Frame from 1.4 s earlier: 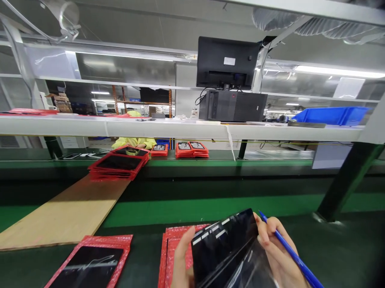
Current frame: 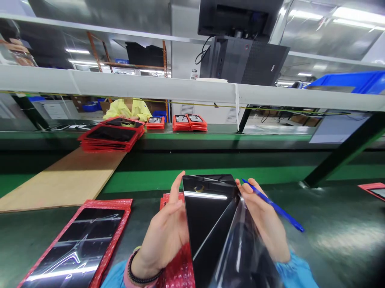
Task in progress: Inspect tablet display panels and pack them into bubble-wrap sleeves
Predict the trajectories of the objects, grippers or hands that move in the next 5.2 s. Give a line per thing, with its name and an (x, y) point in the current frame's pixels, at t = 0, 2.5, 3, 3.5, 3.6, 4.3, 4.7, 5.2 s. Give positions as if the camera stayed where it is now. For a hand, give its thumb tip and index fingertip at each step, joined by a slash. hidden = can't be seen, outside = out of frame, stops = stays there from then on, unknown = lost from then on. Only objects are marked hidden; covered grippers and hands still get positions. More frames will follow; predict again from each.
blue pen: (273, 206) (247, 258) (248, 263) (248, 268) (246, 270) (252, 265) (258, 265) outside
tablet display panel with protective film: (218, 236) (191, 221) (153, 232) (75, 255) stops
tablet display panel with protective film: hidden hidden (194, 247) (194, 247) (194, 247) (194, 247) (200, 247) (204, 230)
red bubble-wrap sleeve: (177, 256) (194, 218) (160, 229) (87, 253) stops
right hand: (244, 190)/(252, 180) (228, 253)/(222, 237) unknown

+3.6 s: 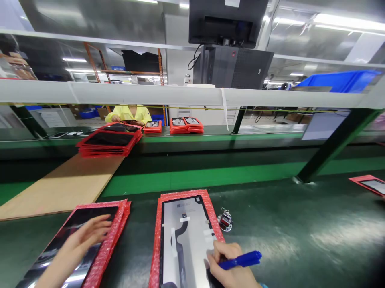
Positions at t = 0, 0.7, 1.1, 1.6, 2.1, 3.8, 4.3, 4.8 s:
blue pen: (239, 261) (243, 255) (247, 254) (246, 272) (248, 250) (250, 228) (252, 231) (255, 234)
tablet display panel with protective film: (188, 242) (188, 242) (194, 241) (195, 222) (192, 214) (193, 201) (204, 198) (184, 194)
left hand: (107, 228)/(107, 220) (159, 232)/(156, 224) (184, 239)/(185, 218) (180, 204)/(171, 180) (175, 196)/(165, 175) (203, 241)/(217, 241) (165, 198)/(165, 206) (142, 185)/(143, 183)
right hand: (209, 258)/(222, 268) (212, 243)/(219, 253) (220, 238)/(221, 249) (236, 284)/(217, 270) (253, 261)/(233, 245) (231, 224)/(213, 190) unknown

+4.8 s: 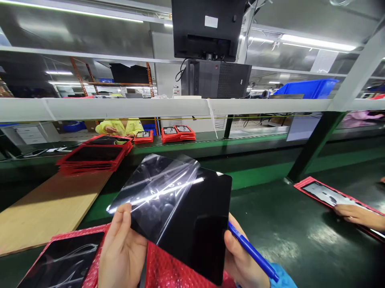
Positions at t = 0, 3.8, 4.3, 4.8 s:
blue pen: (251, 250) hidden (259, 217) (250, 218)
tablet display panel with protective film: (174, 212) hidden (204, 231) (193, 236)

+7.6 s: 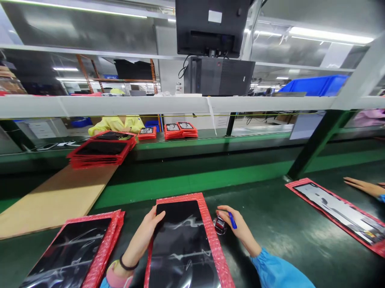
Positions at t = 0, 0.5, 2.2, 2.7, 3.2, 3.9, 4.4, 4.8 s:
blue pen: (232, 220) (230, 249) hidden hidden (233, 258) (228, 257) (232, 253) (259, 240)
tablet display panel with protective film: (182, 246) (176, 245) (175, 237) (121, 251) (64, 266) stops
tablet display panel with protective film: hidden hidden hidden (181, 245) (181, 245) (181, 245) (184, 244) (186, 233)
red bubble-wrap sleeve: (188, 242) (188, 242) (182, 235) (129, 249) (73, 263) stops
left hand: (166, 209)/(166, 202) (151, 232)/(150, 228) (156, 242)/(163, 219) unknown
right hand: (219, 212)/(218, 209) (213, 243)/(208, 237) unknown

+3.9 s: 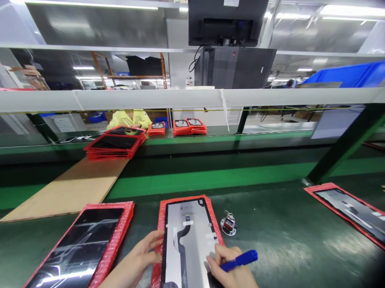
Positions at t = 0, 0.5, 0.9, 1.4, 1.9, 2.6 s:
blue pen: (238, 261) (242, 258) (277, 249) (265, 235) (243, 222) (245, 211)
tablet display panel with protective film: (189, 244) (192, 242) (194, 232) (190, 211) (181, 200) (191, 203)
left hand: (160, 252)/(165, 232) (184, 236)/(186, 224) (182, 212)/(177, 191) (170, 187)/(162, 173) (162, 189)/(151, 176) (176, 220)/(190, 206)
right hand: (208, 259)/(223, 274) (209, 251)/(219, 262) (249, 225)/(238, 221) (231, 216)/(222, 204) (208, 200)/(212, 207) (235, 205)/(219, 185)

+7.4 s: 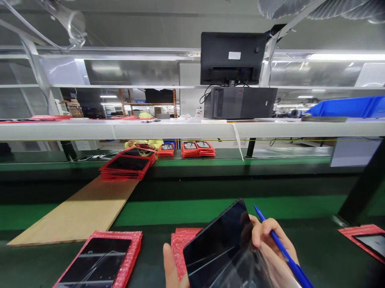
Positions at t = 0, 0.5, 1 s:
tablet display panel with protective film: (221, 250) (223, 255) (216, 266)
right hand: (260, 239)/(265, 235) (249, 233)/(258, 237) (263, 235)/(266, 224)

